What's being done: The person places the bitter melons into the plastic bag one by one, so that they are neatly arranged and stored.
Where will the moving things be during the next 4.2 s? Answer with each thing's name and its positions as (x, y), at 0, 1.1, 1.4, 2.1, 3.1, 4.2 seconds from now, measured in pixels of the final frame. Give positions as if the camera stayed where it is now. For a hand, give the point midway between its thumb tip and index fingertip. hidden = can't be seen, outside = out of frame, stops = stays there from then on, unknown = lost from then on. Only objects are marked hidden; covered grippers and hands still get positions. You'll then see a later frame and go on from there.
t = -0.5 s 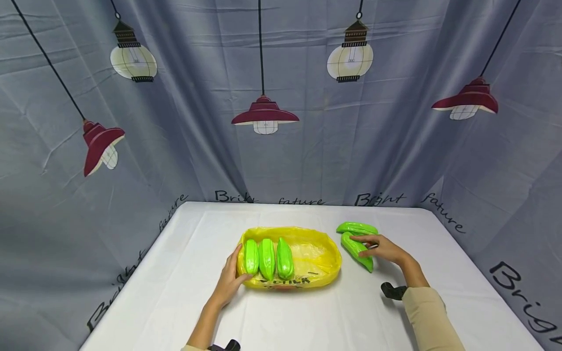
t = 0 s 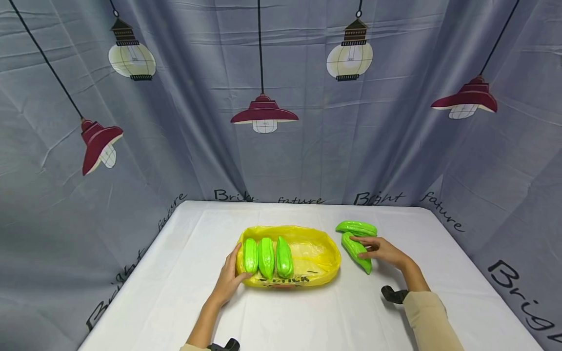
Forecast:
green bitter melon: (357, 253) (344, 240) (332, 236) (302, 247) (298, 257) (299, 257)
right hand: (361, 247) (353, 238) (340, 236) (310, 246) (306, 256) (332, 232)

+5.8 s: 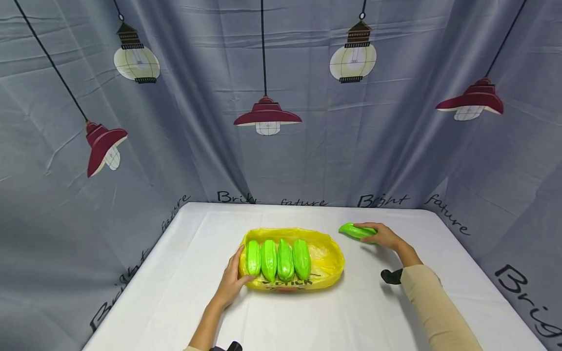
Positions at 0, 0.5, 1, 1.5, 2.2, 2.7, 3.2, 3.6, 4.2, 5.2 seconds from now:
green bitter melon: (359, 232) (361, 236) (363, 240) (365, 245) (357, 233) (342, 234) (324, 245) (320, 254) (319, 256) (317, 258)
right hand: (364, 233) (366, 236) (367, 236) (368, 240) (362, 233) (345, 236) (327, 247) (322, 253) (321, 257) (319, 258)

